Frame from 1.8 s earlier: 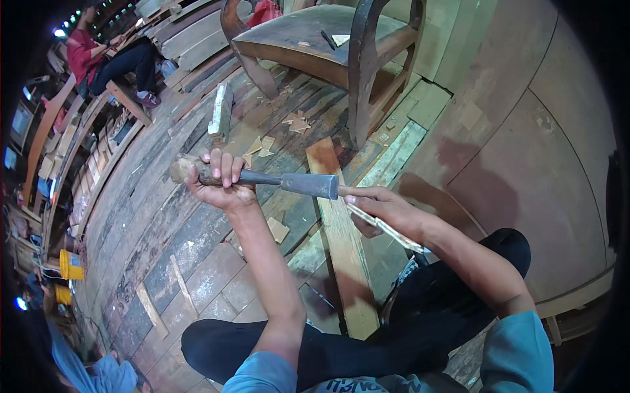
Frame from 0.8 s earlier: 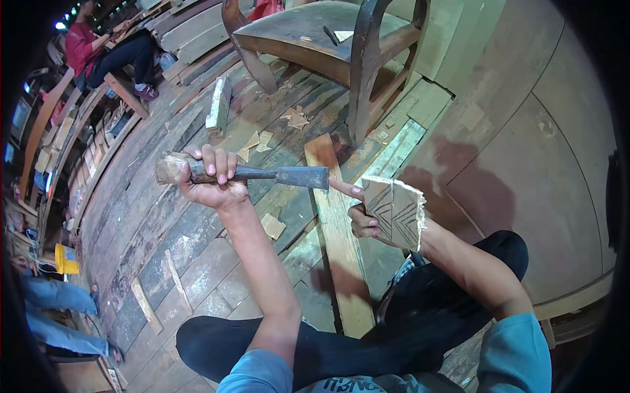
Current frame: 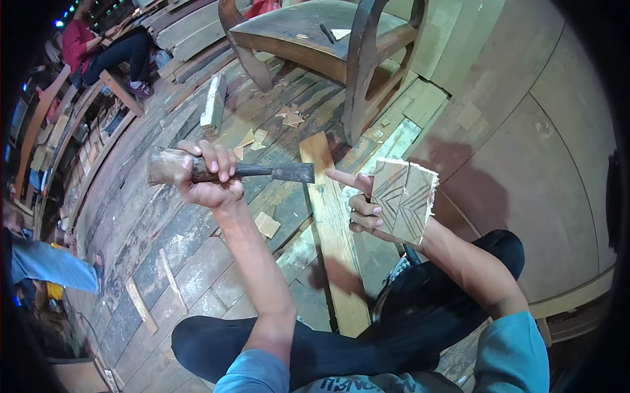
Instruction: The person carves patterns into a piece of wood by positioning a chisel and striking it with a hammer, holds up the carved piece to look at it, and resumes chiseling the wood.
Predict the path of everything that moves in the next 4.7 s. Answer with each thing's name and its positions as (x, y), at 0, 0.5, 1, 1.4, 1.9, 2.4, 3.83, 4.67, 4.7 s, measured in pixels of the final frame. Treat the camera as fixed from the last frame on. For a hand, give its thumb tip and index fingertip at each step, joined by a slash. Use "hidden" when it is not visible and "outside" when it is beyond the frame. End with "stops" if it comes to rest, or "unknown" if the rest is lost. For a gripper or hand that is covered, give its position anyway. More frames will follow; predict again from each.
wooden-handled chisel: (236, 170) (239, 169) (251, 169) (266, 166) (264, 169) (280, 169) (314, 198) (321, 196) (320, 195)
small patterned wood piece: (403, 200) (377, 202) (337, 212) (339, 229) (334, 240) (337, 232) (333, 224) (338, 227) (338, 227)
claw hammer with black grip: (409, 253) (409, 253) (409, 253) (409, 253) (409, 253) (409, 253) (409, 253) (408, 223) (407, 217)
left hand: (182, 162)/(198, 150) (181, 161)/(198, 149) (213, 148)/(223, 141) (255, 139)/(254, 133) (253, 140)/(254, 136) (278, 147)/(276, 144) (320, 182)/(315, 185) (339, 186)/(331, 191) (338, 187)/(330, 192)
right hand: (369, 171)/(331, 176) (369, 164)/(344, 186) (353, 211)/(349, 207) (364, 240)/(354, 226) (354, 246)/(363, 243) (348, 250)/(345, 230) (341, 242)/(342, 229) (409, 234)/(408, 232) (406, 223)/(406, 223)

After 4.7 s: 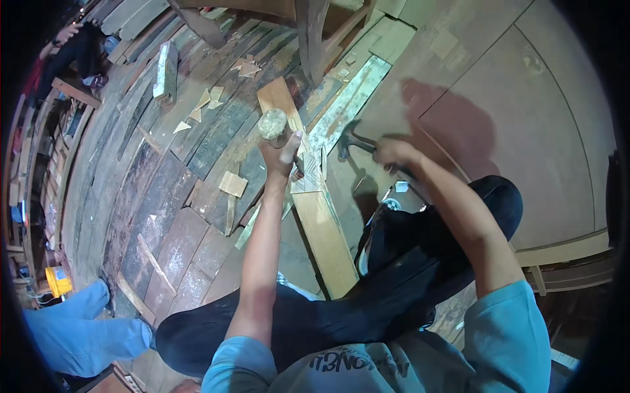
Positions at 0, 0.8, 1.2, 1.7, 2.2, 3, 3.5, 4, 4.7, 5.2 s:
wooden-handled chisel: (282, 143) (290, 134) (291, 133) (294, 131) (297, 132) (296, 135) (302, 128) (297, 129) (299, 131) (294, 128)
claw hammer with black grip: (382, 157) (361, 109) (382, 43) (378, 84) (360, 111) (355, 116) (390, 64) (407, 42) (376, 72) (431, 29)
left hand: (300, 132)/(292, 138) (307, 130)/(300, 125) (309, 130)/(301, 124) (312, 128)/(303, 121) (315, 131)/(304, 118) (317, 131)/(308, 119) (317, 132)/(307, 121) (317, 130)/(307, 121) (316, 133)/(306, 119) (314, 131)/(303, 118)
right hand: (385, 164)/(384, 164) (384, 137)/(374, 113) (382, 98)/(373, 76) (390, 121)/(383, 112) (391, 118)/(383, 113) (394, 123)/(391, 119) (405, 104)/(401, 102) (402, 103)/(397, 99) (394, 118)/(396, 113) (407, 92)/(401, 89)

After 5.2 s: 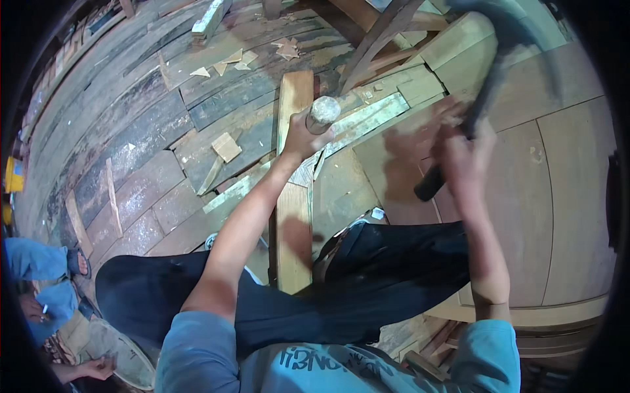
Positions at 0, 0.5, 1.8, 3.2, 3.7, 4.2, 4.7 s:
wooden-handled chisel: (319, 121) (319, 127) (325, 122) (304, 118) (240, 103) (240, 101) (272, 109)
small patterned wood piece: (303, 171) (303, 171) (303, 171) (305, 171) (287, 114) (289, 118) (305, 143)
claw hammer with black grip: (482, 98) (392, 130) (426, 124) (422, 136) (349, 197) (348, 197) (360, 179)
left hand: (336, 131)/(330, 116) (335, 134)/(331, 117) (339, 133)/(335, 119) (320, 113)/(315, 111) (208, 87)/(213, 96) (206, 84)/(215, 85) (271, 89)/(268, 92)
right hand: (440, 132)/(437, 128) (412, 163)/(408, 157) (425, 161)/(421, 157) (406, 146)/(407, 147) (342, 192)/(340, 196) (338, 200)/(339, 202) (350, 178)/(352, 178)

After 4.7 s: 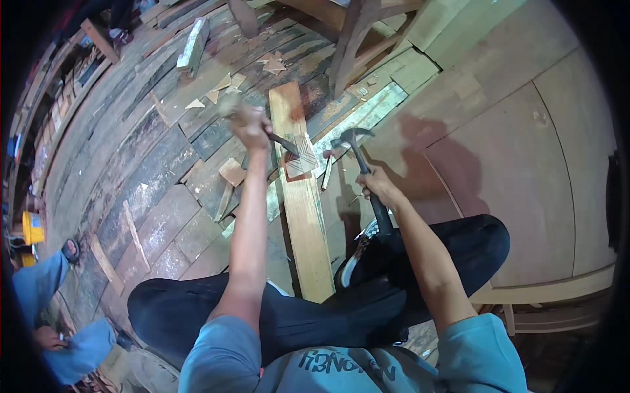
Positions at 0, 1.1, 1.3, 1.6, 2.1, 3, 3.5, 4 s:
wooden-handled chisel: (262, 128) (301, 110) (295, 112) (302, 115) (298, 112) (299, 110) (241, 101) (226, 114)
small patterned wood piece: (300, 155) (298, 166) (298, 166) (298, 166) (298, 166) (298, 166) (292, 127) (300, 117)
claw hammer with black grip: (367, 177) (386, 81) (369, 82) (369, 113) (384, 93) (390, 117) (377, 189) (360, 194)
left hand: (256, 109)/(255, 112) (315, 113)/(306, 103) (311, 114)/(302, 104) (317, 117)/(307, 105) (312, 112)/(302, 101) (311, 116)/(303, 105) (240, 89)/(234, 80) (249, 122)/(233, 96)
right hand: (357, 178)/(359, 177) (381, 113)/(384, 113) (378, 108)/(380, 103) (386, 122)/(387, 102) (391, 111)/(391, 99) (381, 139)/(382, 140) (370, 196)/(373, 196) (326, 103)/(322, 128)

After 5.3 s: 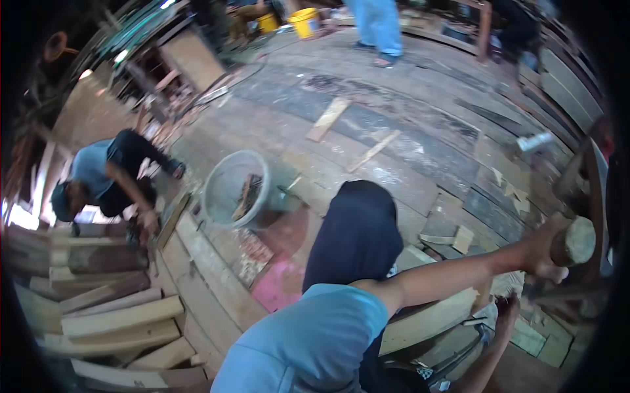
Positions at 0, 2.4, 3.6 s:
wooden-handled chisel: (556, 253) hidden (553, 284)
small patterned wood piece: (497, 300) (499, 308) (496, 313)

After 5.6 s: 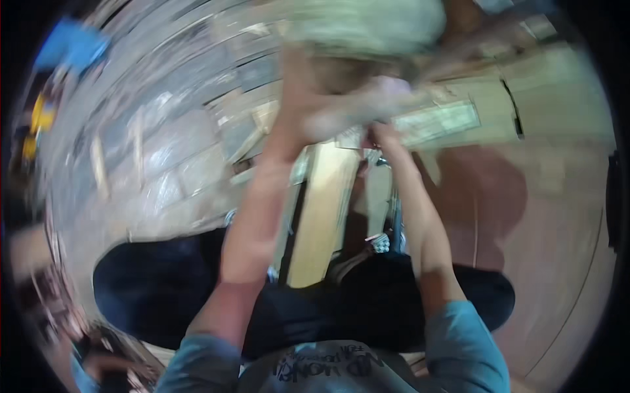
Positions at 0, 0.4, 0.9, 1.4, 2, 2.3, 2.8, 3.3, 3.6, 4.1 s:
wooden-handled chisel: (354, 69) (393, 80) (390, 90) (393, 85) (398, 91) (387, 88) (409, 67) (415, 64) (417, 64) (420, 65)
small patterned wood piece: (356, 136) (415, 134) (413, 132) (409, 132) (416, 135) (417, 117) stops
claw hammer with black grip: (396, 211) (396, 211) (396, 211) (396, 211) (396, 211) (419, 201) (424, 209) (516, 114) (568, 106) (547, 122)
left hand: (421, 97)/(417, 81) (412, 79)/(401, 70) (407, 92)/(400, 88) (409, 90)/(401, 87) (411, 93)/(403, 89) (407, 99)/(401, 88) (423, 74)/(416, 70) (429, 75)/(424, 65) stops
right hand: (377, 118)/(377, 115) (388, 128)/(395, 124) (385, 130)/(385, 127) (382, 129)/(384, 128) (383, 130)/(384, 128) (417, 175)/(427, 176) (413, 201)/(414, 204) (497, 141)/(500, 132) (530, 141)/(530, 128) (506, 158)/(511, 148)

